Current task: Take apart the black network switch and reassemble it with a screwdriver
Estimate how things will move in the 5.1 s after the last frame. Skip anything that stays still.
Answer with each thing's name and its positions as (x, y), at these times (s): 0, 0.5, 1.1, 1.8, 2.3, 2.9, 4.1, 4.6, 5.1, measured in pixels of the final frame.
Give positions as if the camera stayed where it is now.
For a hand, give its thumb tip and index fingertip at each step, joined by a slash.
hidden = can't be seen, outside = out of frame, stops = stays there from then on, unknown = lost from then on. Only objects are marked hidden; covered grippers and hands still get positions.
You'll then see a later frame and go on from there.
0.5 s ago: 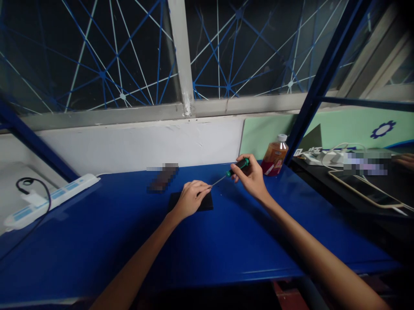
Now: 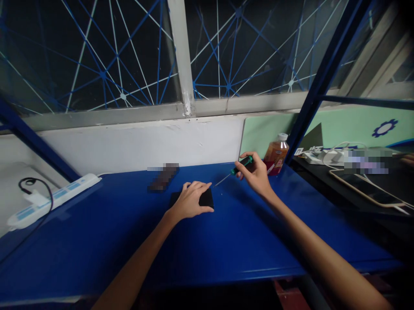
black network switch: (197, 201) (196, 200) (197, 189) stops
left hand: (214, 210)/(213, 184) (213, 209)/(214, 186) (211, 196)/(208, 177) stops

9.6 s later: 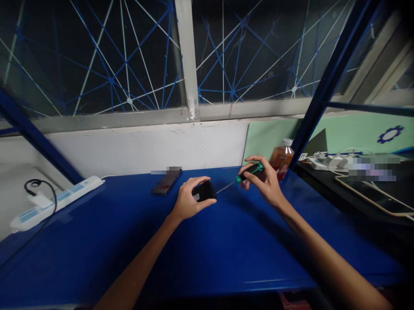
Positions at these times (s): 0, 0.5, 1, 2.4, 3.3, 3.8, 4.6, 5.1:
black network switch: (201, 193) (201, 193) (202, 194) (204, 207) stops
left hand: (215, 201)/(210, 180) (216, 201)/(212, 181) (216, 201)/(212, 181) (219, 215)/(224, 192) (223, 203)/(220, 203) (220, 199)/(220, 200) stops
right hand: (245, 172)/(248, 162) (243, 173)/(249, 161) (240, 174)/(248, 162) (236, 177)/(238, 168) (239, 173)/(244, 164) stops

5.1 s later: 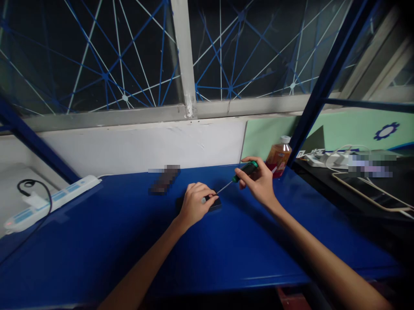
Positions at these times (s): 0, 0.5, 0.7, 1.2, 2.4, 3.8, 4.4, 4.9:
black network switch: (202, 204) (202, 204) (202, 204) (204, 201) (203, 214) (203, 198) stops
green and black screwdriver: (237, 177) (237, 178) (237, 178) (242, 175) (241, 175) (245, 172) (242, 172) (241, 172)
left hand: (217, 196)/(216, 197) (217, 195)/(218, 195) (218, 196)/(220, 191) (212, 210)/(214, 196) (189, 212)/(207, 198) (216, 212)/(216, 181) (216, 211)/(215, 180) (215, 209)/(212, 180)
right hand: (238, 170)/(243, 162) (238, 171)/(243, 162) (239, 170)/(244, 162) (243, 166)/(248, 159) (242, 167)/(248, 160) (247, 164)/(255, 157) (250, 167)/(254, 158) (249, 166)/(252, 156)

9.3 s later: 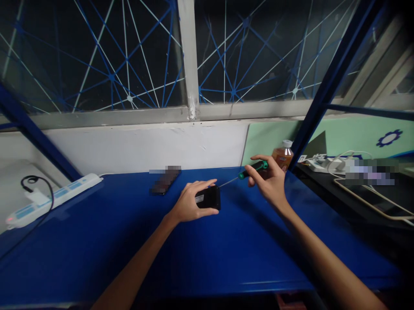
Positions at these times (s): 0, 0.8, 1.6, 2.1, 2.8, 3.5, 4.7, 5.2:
black network switch: (204, 198) (204, 199) (204, 199) (204, 198) (204, 198) (205, 201) (199, 205) (199, 207)
green and black screwdriver: (244, 174) (242, 174) (242, 176) (242, 175) (242, 176) (240, 175) (237, 180) (236, 179)
left hand: (217, 212)/(216, 181) (217, 213)/(218, 182) (217, 214)/(217, 181) (217, 213)/(217, 182) (217, 213)/(217, 181) (217, 213)/(218, 183) (218, 213)/(218, 188) (217, 204)/(218, 191)
right hand: (247, 168)/(253, 160) (247, 169)/(251, 159) (249, 169)/(252, 158) (250, 169)/(251, 159) (246, 169)/(251, 161) (241, 172)/(247, 162) (236, 176)/(239, 171) (238, 174)/(242, 169)

